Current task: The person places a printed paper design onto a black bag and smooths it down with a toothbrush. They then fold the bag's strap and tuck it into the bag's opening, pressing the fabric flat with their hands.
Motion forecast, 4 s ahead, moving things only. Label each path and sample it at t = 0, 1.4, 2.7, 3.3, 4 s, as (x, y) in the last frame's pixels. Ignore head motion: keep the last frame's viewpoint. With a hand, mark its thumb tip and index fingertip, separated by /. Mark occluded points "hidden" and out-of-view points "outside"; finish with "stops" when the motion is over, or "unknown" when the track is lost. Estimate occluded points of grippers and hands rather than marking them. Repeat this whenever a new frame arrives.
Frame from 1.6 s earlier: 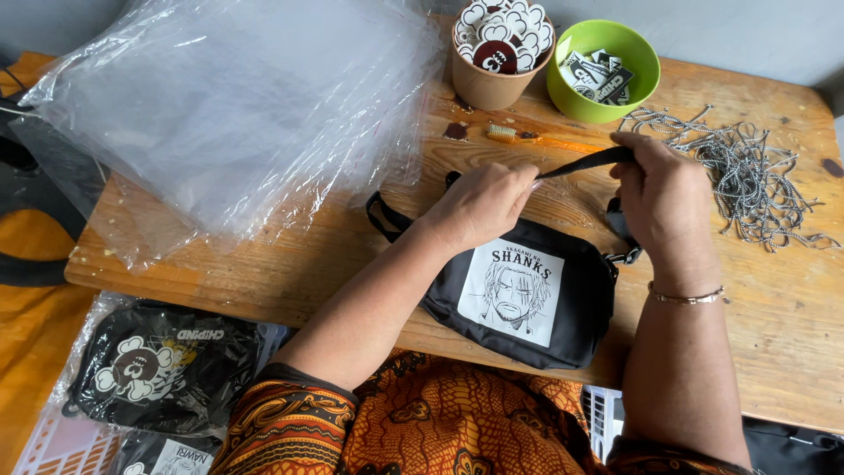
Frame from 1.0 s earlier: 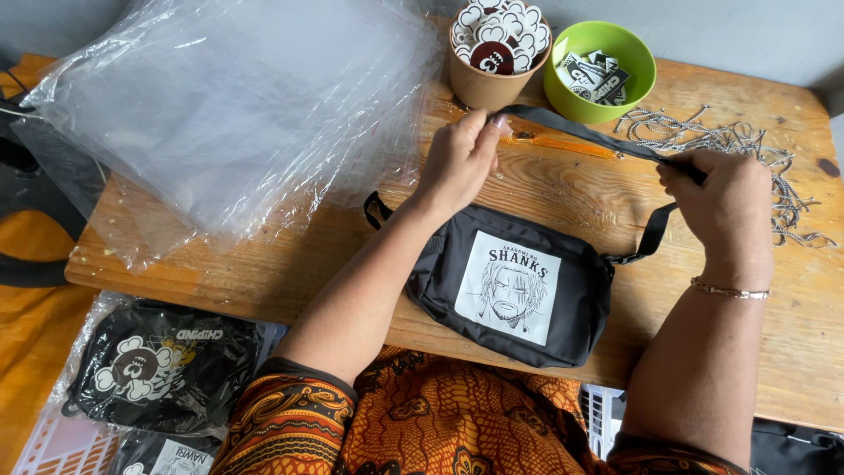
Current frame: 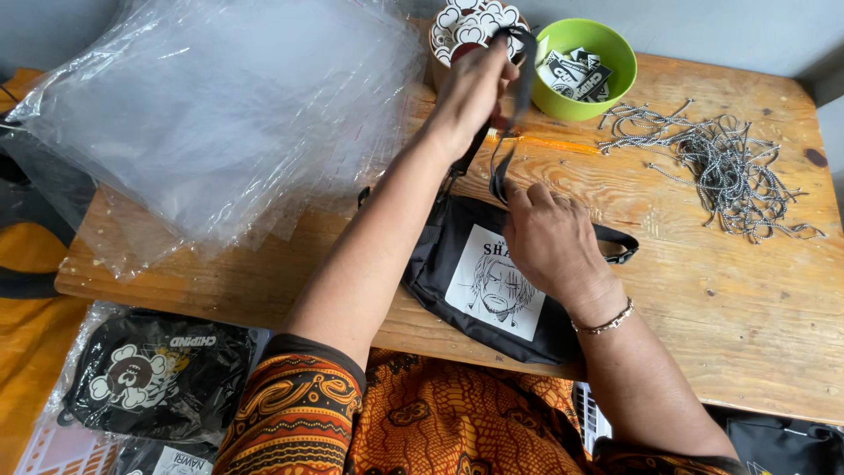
left hand: (500, 36)/(515, 77) (490, 75)/(525, 163) (562, 147)/(520, 185) (524, 171)/(535, 151) (482, 181)/(497, 186)
right hand: (511, 217)/(508, 181) (530, 235)/(538, 179) (608, 219)/(598, 189) (580, 175)/(582, 157) (628, 165)/(618, 133)

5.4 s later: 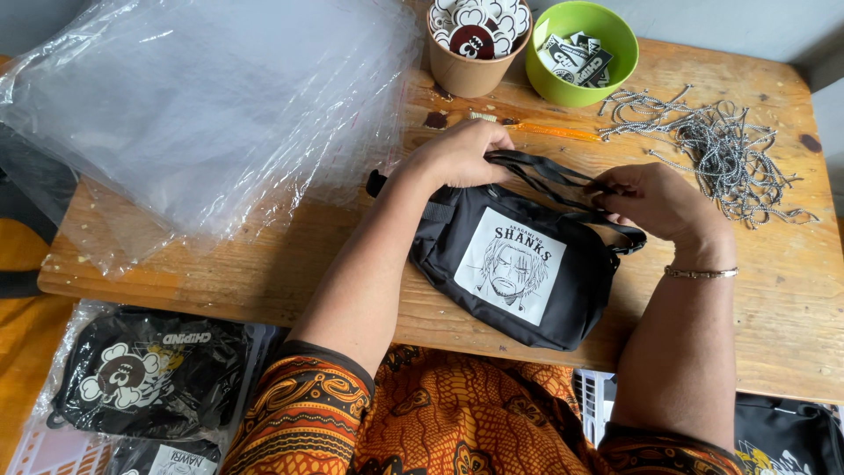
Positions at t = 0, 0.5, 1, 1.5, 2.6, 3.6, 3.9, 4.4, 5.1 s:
left hand: (511, 179)/(513, 159) (490, 184)/(507, 148) (567, 237)/(550, 198) (537, 213)/(534, 208) (473, 168)/(484, 175) (474, 168)/(499, 158) (474, 166)/(502, 158) (512, 185)/(515, 183) (553, 260)/(534, 216)
right hand: (600, 201)/(587, 197) (607, 206)/(609, 177) (622, 205)/(609, 200) (616, 205)/(609, 200) (618, 204)/(597, 203) (565, 219)/(587, 197) (543, 217)/(549, 191) (550, 210)/(553, 197) (558, 203)/(554, 189)

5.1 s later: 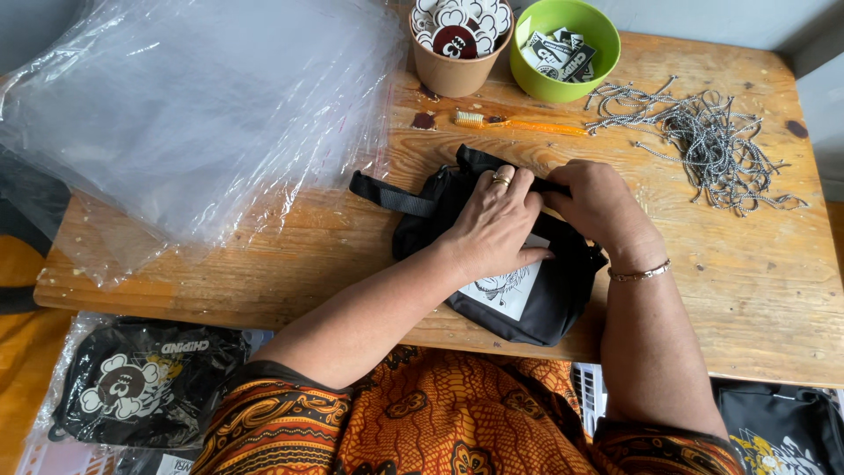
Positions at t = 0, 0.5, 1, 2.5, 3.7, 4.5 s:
left hand: (544, 255)/(523, 212) (548, 218)/(539, 210) (557, 217)/(538, 200) (563, 242)/(549, 220) (481, 199)/(470, 182) (483, 203)/(490, 182)
right hand: (548, 198)/(544, 184) (553, 203)/(551, 194) (556, 191)/(555, 189) (543, 217)/(536, 206) (551, 230)/(532, 217) (488, 227)/(499, 174)

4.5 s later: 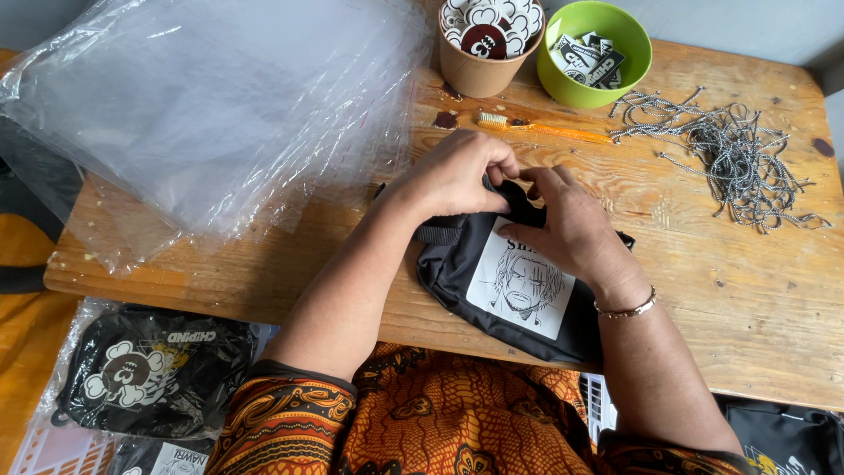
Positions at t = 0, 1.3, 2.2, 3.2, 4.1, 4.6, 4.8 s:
left hand: (504, 207)/(512, 186) (484, 220)/(486, 209) (494, 217)/(497, 208) (491, 226)/(488, 213) (497, 204)/(487, 210) (510, 210)/(512, 192) (509, 200)/(508, 192)
right hand: (506, 231)/(519, 179) (501, 228)/(514, 228) (503, 222)/(518, 223) (500, 216)/(509, 227) (513, 216)/(508, 212) (500, 240)/(518, 232) (496, 229)/(512, 219)

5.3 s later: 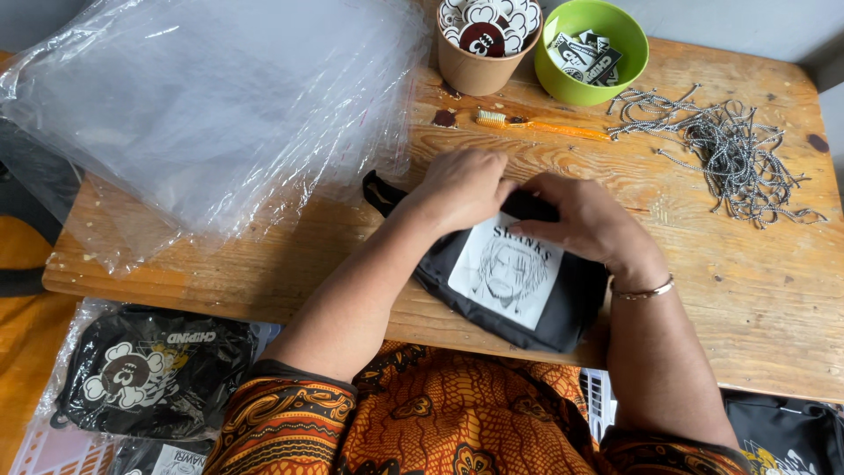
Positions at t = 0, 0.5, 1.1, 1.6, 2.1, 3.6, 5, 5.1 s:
black Shanks-print shoulder bag: (508, 261) (507, 239) (499, 242) (499, 243) (502, 249) (491, 245) (495, 257) (494, 258)
left hand: (512, 190)/(500, 187) (487, 167)/(481, 153) (544, 210)/(531, 186) (546, 216)/(538, 193) (548, 218)/(537, 206) (536, 180)/(530, 170) (520, 187)/(503, 193) (518, 189)/(508, 190)
right hand: (511, 228)/(513, 191) (577, 219)/(582, 176) (583, 210)/(566, 175) (572, 196)/(567, 169) (564, 202)/(563, 191) (540, 217)/(547, 190) (521, 223)/(529, 192) (525, 225)/(525, 194)

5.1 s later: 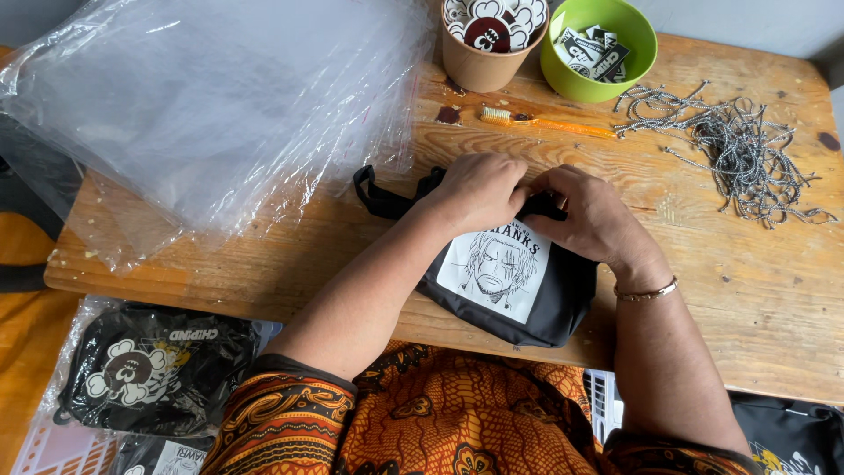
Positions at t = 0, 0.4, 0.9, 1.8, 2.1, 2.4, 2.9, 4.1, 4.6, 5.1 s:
black Shanks-print shoulder bag: (498, 257) (503, 247) (513, 248) (532, 226) (528, 226) (526, 235) (522, 232) (518, 223) (517, 219) (510, 207)
left hand: (522, 189)/(512, 189) (540, 181)/(526, 179) (536, 174)/(534, 170) (582, 247)/(561, 166) (576, 246)/(559, 172) (578, 246)/(550, 180) (574, 242)/(541, 179) (572, 233)/(568, 185) (566, 215)/(558, 178) (539, 180)/(538, 135)
right hand: (530, 225)/(529, 193) (532, 210)/(528, 166) (538, 208)/(541, 211) (559, 186)/(560, 169) (558, 176)/(549, 162) (555, 182)/(537, 171) (555, 178)/(550, 160) (580, 196)/(581, 188) (583, 182)/(586, 175) (512, 170)/(550, 115)

